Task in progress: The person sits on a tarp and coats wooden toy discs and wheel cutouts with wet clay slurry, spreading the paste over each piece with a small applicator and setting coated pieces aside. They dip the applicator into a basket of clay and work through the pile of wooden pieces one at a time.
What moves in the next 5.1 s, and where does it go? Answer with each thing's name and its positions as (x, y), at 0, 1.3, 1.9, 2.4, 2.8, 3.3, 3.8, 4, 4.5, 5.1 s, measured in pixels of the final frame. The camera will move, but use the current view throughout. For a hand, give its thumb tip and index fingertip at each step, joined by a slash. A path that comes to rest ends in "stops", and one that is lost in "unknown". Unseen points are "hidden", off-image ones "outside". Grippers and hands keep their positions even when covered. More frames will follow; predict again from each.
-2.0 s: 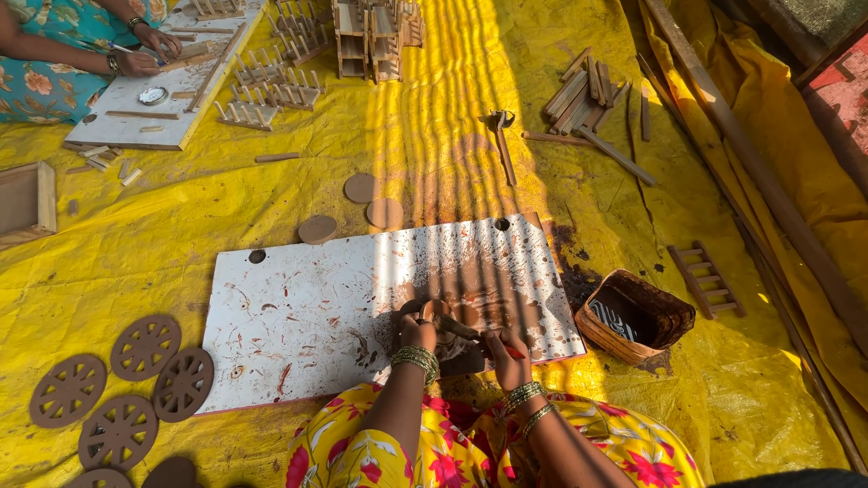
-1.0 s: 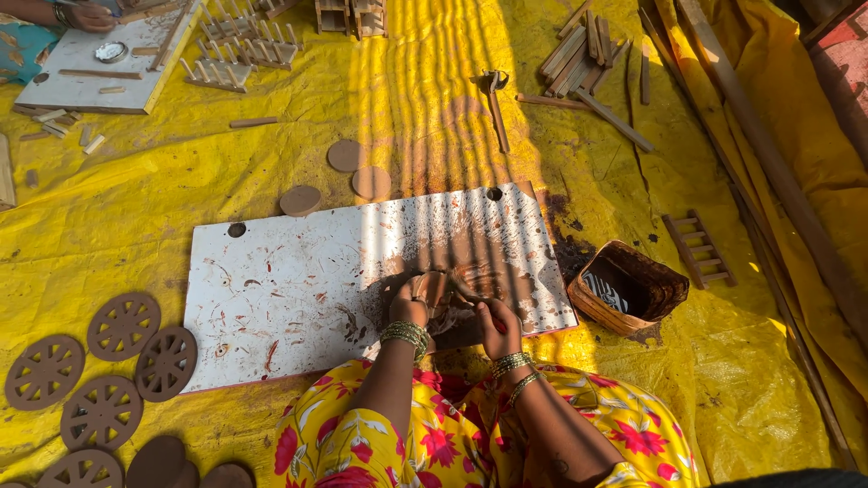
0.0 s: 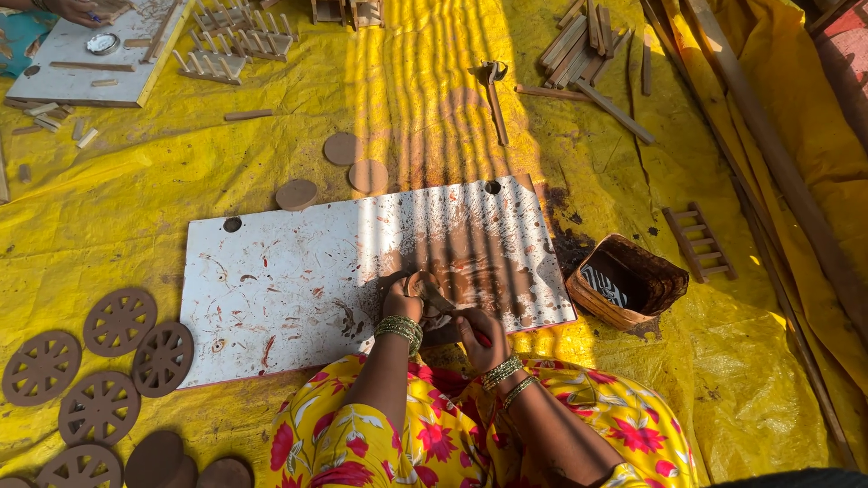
red-handled paintbrush: (453, 310) (446, 319) (452, 320) (447, 334) (456, 323) (450, 330) (458, 314) (470, 306) (467, 306) (474, 304)
left hand: (416, 295)/(410, 277) (395, 271)/(402, 270) (394, 275)/(398, 271) (397, 276)/(398, 274) (395, 277)/(391, 276) (396, 280)/(400, 280) (401, 282)/(403, 280) (403, 284)/(401, 280) (417, 300)/(409, 283) (421, 306)/(414, 292)
right hand: (462, 314)/(462, 315) (452, 331)/(455, 333) (459, 331)/(457, 337) (457, 334)/(459, 339) (463, 335)/(461, 329) (458, 340)/(459, 340) (462, 321)/(462, 319) (470, 314)/(470, 322) (477, 311)/(470, 308) (482, 310)/(475, 314)

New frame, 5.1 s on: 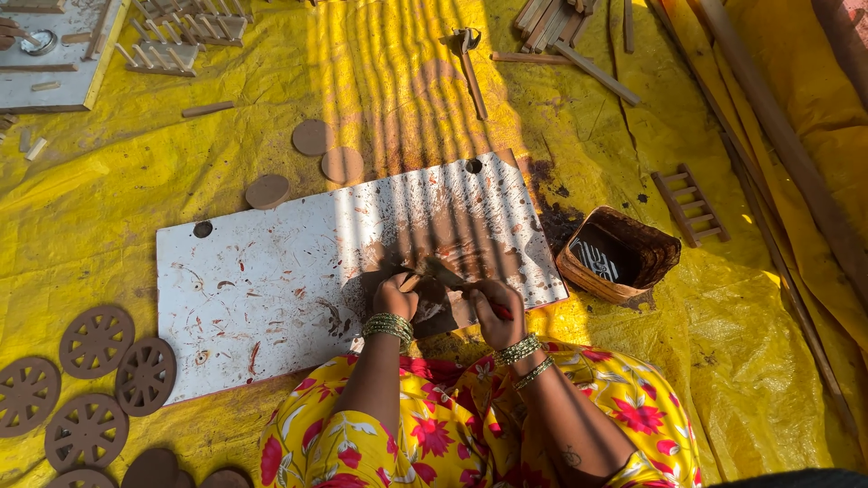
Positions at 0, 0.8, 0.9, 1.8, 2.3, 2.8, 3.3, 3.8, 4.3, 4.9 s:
red-handled paintbrush: (465, 286) (468, 282) (453, 298) (459, 291) (469, 285) (452, 297) (459, 289) (455, 293) (471, 284) (449, 295)

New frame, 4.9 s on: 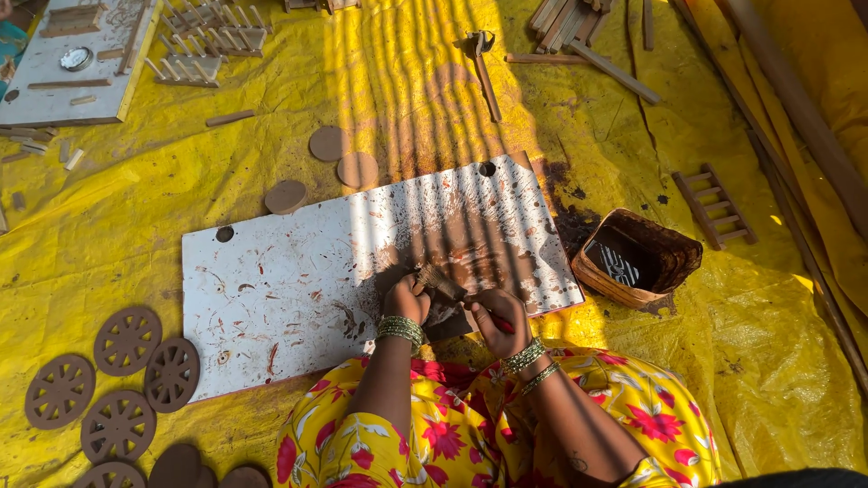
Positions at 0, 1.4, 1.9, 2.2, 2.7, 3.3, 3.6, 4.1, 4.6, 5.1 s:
red-handled paintbrush: (464, 298) (467, 301) (487, 283) (485, 284) (466, 302) (483, 285) (478, 289) (462, 302) (480, 289) (482, 282)
right hand: (475, 303)/(475, 308) (485, 298)/(480, 301) (491, 293)/(484, 291) (491, 291)/(482, 290) (482, 299)/(477, 301) (485, 292)/(483, 301) (485, 294)/(479, 295) (472, 304)/(471, 307) (487, 292)/(479, 293) (487, 289)/(480, 290)

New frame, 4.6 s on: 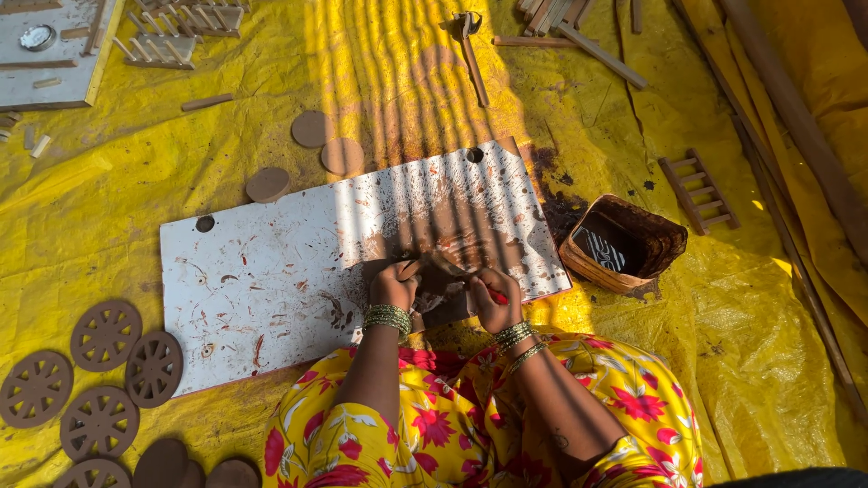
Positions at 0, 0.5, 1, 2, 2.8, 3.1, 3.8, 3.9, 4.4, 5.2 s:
red-handled paintbrush: (468, 277) (471, 270) (449, 286) (444, 298) (455, 286) (465, 276) (460, 279) (448, 290) (466, 277) (469, 271)
small clay-coated wooden disc: (410, 270) (413, 263) (396, 255) (400, 256) (409, 268) (413, 265) (408, 268) (403, 272) (409, 269) (408, 266)
left hand: (412, 277)/(407, 265) (414, 273)/(407, 263) (405, 258)/(395, 250) (405, 255)/(390, 248) (414, 275)/(405, 262) (414, 270)/(408, 262) (414, 277)/(404, 263) (412, 281)/(401, 267) (411, 277)/(410, 266) (414, 272)/(409, 261)
right hand: (475, 279)/(467, 280) (475, 276)/(469, 278) (455, 292)/(451, 285) (454, 302)/(449, 295) (469, 286)/(463, 286) (475, 280)/(469, 278) (471, 283)/(463, 284) (462, 291)/(457, 291) (470, 282)/(468, 280) (470, 281)/(466, 279)

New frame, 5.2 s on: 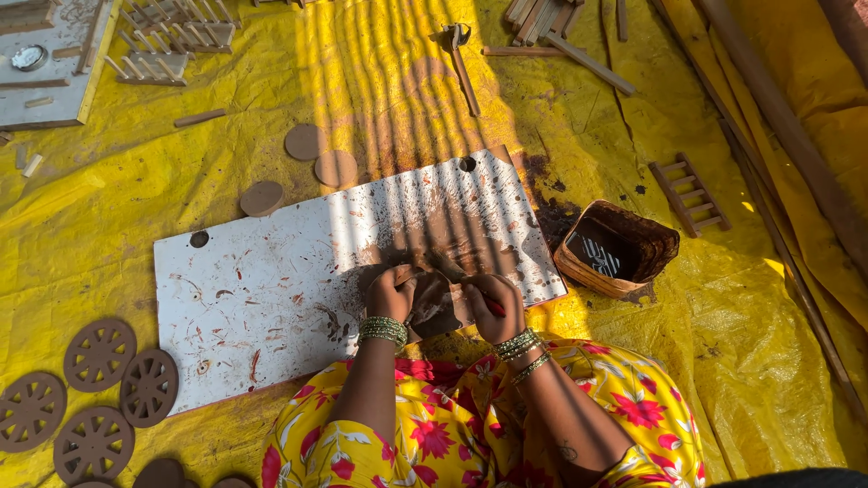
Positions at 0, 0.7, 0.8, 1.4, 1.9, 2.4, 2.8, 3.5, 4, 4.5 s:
red-handled paintbrush: (465, 279) (467, 280) (460, 280) (454, 285) (452, 289) (442, 294) (437, 299) (432, 305) (439, 302) (437, 299)
small clay-coated wooden disc: (404, 275) (404, 278) (404, 277) (394, 277) (404, 280) (394, 282) (393, 283) (379, 275) (383, 277) (389, 281)
left hand: (410, 281)/(405, 270) (404, 287)/(400, 274) (405, 284)/(402, 271) (391, 262)/(380, 248) (390, 260)/(380, 251) (389, 266)/(388, 249) (388, 270)/(386, 249) (366, 258)/(362, 249) (365, 260)/(376, 256) (375, 263)/(388, 260)
right hand: (466, 289)/(462, 287) (466, 286)/(464, 290) (468, 287)/(467, 291) (461, 286)/(456, 293) (453, 292)/(451, 293) (453, 293)/(447, 297) (450, 298)/(444, 304) (440, 304)/(439, 310) (443, 303)/(441, 310) (444, 296)/(444, 306)

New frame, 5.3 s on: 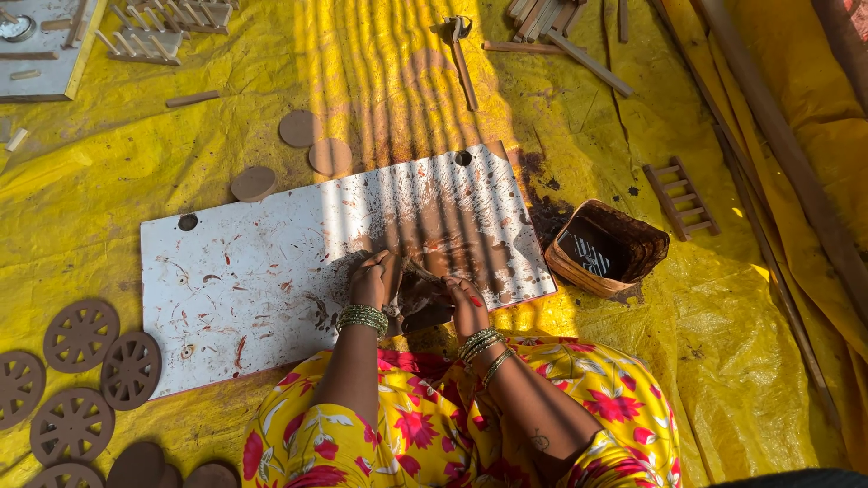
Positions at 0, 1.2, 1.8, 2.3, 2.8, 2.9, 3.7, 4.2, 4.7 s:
red-handled paintbrush: (441, 281) (428, 305) (434, 302) (436, 299) (447, 279) (457, 273) (453, 269) (464, 259) (453, 267)
small clay-coated wooden disc: (391, 272) (386, 272) (389, 272) (383, 274) (394, 260) (397, 258) (397, 257) (399, 256) (396, 264)
left hand: (380, 259)/(386, 246) (373, 255)/(380, 244) (373, 251)/(383, 250) (378, 270)/(367, 251) (379, 268)/(376, 254) (382, 264)/(380, 254) (392, 264)/(382, 255) (397, 266)/(385, 259) (389, 274)/(379, 261)
right hand: (447, 279)/(435, 277) (439, 305)/(428, 306) (440, 312)/(435, 311) (449, 297)/(443, 299) (455, 281)/(455, 281) (460, 276)/(457, 278) (460, 276)/(459, 278) (469, 268)/(460, 264) (462, 263)/(460, 273)

